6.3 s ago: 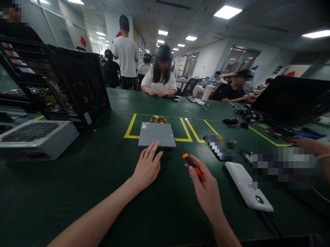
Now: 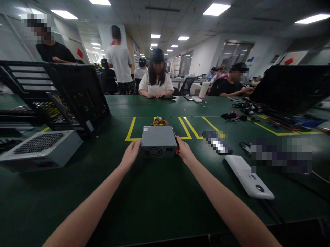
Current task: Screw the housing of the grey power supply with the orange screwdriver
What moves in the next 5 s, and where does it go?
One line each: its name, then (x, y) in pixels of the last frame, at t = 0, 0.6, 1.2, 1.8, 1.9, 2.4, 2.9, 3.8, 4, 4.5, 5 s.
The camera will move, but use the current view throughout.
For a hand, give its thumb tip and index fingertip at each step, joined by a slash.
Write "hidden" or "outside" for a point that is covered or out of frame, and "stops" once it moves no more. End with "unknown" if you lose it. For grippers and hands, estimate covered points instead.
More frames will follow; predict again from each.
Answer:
orange and black screwdriver: (177, 145) (189, 151) (190, 141) (193, 146) (192, 147) (189, 161) (186, 163) (184, 181) (176, 192) (167, 199) (166, 198)
right hand: (177, 137)/(174, 141) (187, 146)/(185, 146) (190, 145)/(191, 141) (197, 144)/(196, 144) (197, 145)/(196, 145) (192, 154)/(192, 157) (190, 158)/(188, 159) (186, 185)/(187, 182) (177, 197)/(178, 195) (168, 198)/(167, 199) (168, 197)/(166, 196)

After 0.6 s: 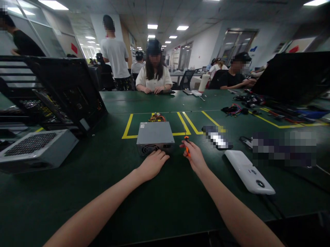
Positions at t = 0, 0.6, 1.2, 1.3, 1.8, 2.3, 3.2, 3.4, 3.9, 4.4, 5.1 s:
orange and black screwdriver: (187, 148) (187, 137) (190, 143) (189, 144) (186, 159) (183, 160) (181, 179) (172, 191) (163, 198) stops
left hand: (164, 161)/(171, 158) (152, 160)/(156, 158) (158, 162)/(161, 161) (159, 163)/(161, 161) (158, 164)/(159, 163) (158, 165)/(159, 163) (155, 161)/(155, 159) (155, 162)/(155, 155) (152, 164)/(151, 164) (154, 164)/(155, 163) (152, 161)/(155, 161)
right hand: (184, 142)/(183, 142) (187, 141)/(189, 137) (194, 141)/(193, 140) (194, 142)/(193, 142) (189, 151)/(188, 154) (186, 155)/(185, 157) (183, 184)/(184, 180) (174, 196)/(174, 194) (164, 198)/(163, 198) (164, 196)/(162, 195) (165, 195)/(161, 194)

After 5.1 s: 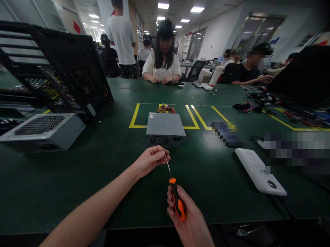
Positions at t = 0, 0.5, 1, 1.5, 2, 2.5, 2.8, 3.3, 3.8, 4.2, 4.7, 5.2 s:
orange and black screwdriver: (174, 188) (175, 188) (179, 171) (177, 167) (178, 166) (185, 163) (186, 161) (181, 162) (182, 163) (182, 163) (180, 163) (179, 165)
left hand: (165, 152)/(167, 153) (168, 154)/(173, 153) (169, 155)/(173, 153) (168, 155)/(171, 153) (160, 150)/(165, 141) (161, 152)/(166, 139) (161, 153)/(166, 140) stops
right hand: (177, 187)/(172, 186) (177, 185)/(172, 182) (180, 170)/(175, 166) (179, 169)/(178, 165) (182, 168)/(180, 166) (193, 166)/(188, 165) (186, 169)/(189, 162) (180, 174)/(182, 168) (181, 174)/(181, 167) (181, 175)/(181, 167) (178, 175)/(177, 168) (178, 174)/(177, 165)

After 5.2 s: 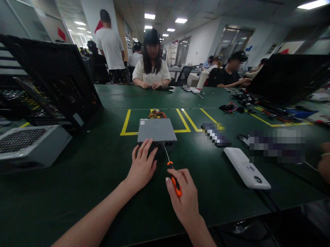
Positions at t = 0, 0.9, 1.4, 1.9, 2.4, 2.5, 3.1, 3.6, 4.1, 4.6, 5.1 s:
left hand: (155, 159)/(158, 148) (155, 159)/(158, 149) (154, 159)/(158, 149) (154, 159)/(158, 148) (153, 157)/(157, 144) (152, 155)/(156, 141) (148, 153)/(154, 140) (146, 152)/(152, 141) (147, 153)/(152, 140) (147, 152)/(151, 139) (145, 152)/(149, 138)
right hand: (171, 179)/(169, 171) (172, 178)/(172, 168) (171, 178)/(170, 170) (171, 179)/(168, 172) (169, 179)/(169, 170) (170, 179)/(172, 168) (174, 179)/(173, 172) (165, 180)/(166, 173) (173, 182)/(172, 178) (174, 179)/(170, 176) (172, 177)/(170, 173)

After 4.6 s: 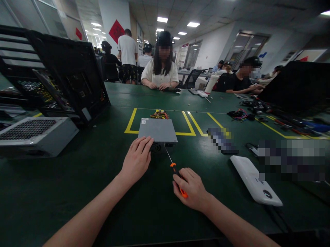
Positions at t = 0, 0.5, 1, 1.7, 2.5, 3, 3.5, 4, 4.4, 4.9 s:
orange and black screwdriver: (175, 171) (172, 168) (169, 168) (170, 168) (171, 167) (173, 166) (173, 167) (174, 167) (173, 167) (171, 169)
right hand: (176, 183)/(172, 179) (173, 181)/(172, 176) (170, 185)/(165, 186) (170, 186)/(165, 187) (171, 185)/(167, 185) (173, 183)/(168, 184) (174, 182)/(170, 181) (176, 181)/(173, 181) (175, 182)/(172, 182) (170, 188)/(169, 184)

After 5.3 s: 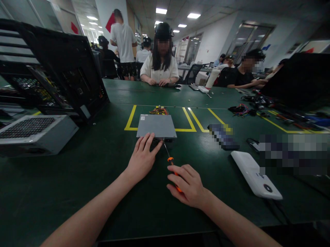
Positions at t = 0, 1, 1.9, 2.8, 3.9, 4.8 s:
right hand: (170, 184)/(169, 179) (172, 182)/(171, 176) (169, 184)/(168, 177) (171, 180)/(172, 172) (172, 181)/(172, 174) (172, 181)/(170, 174)

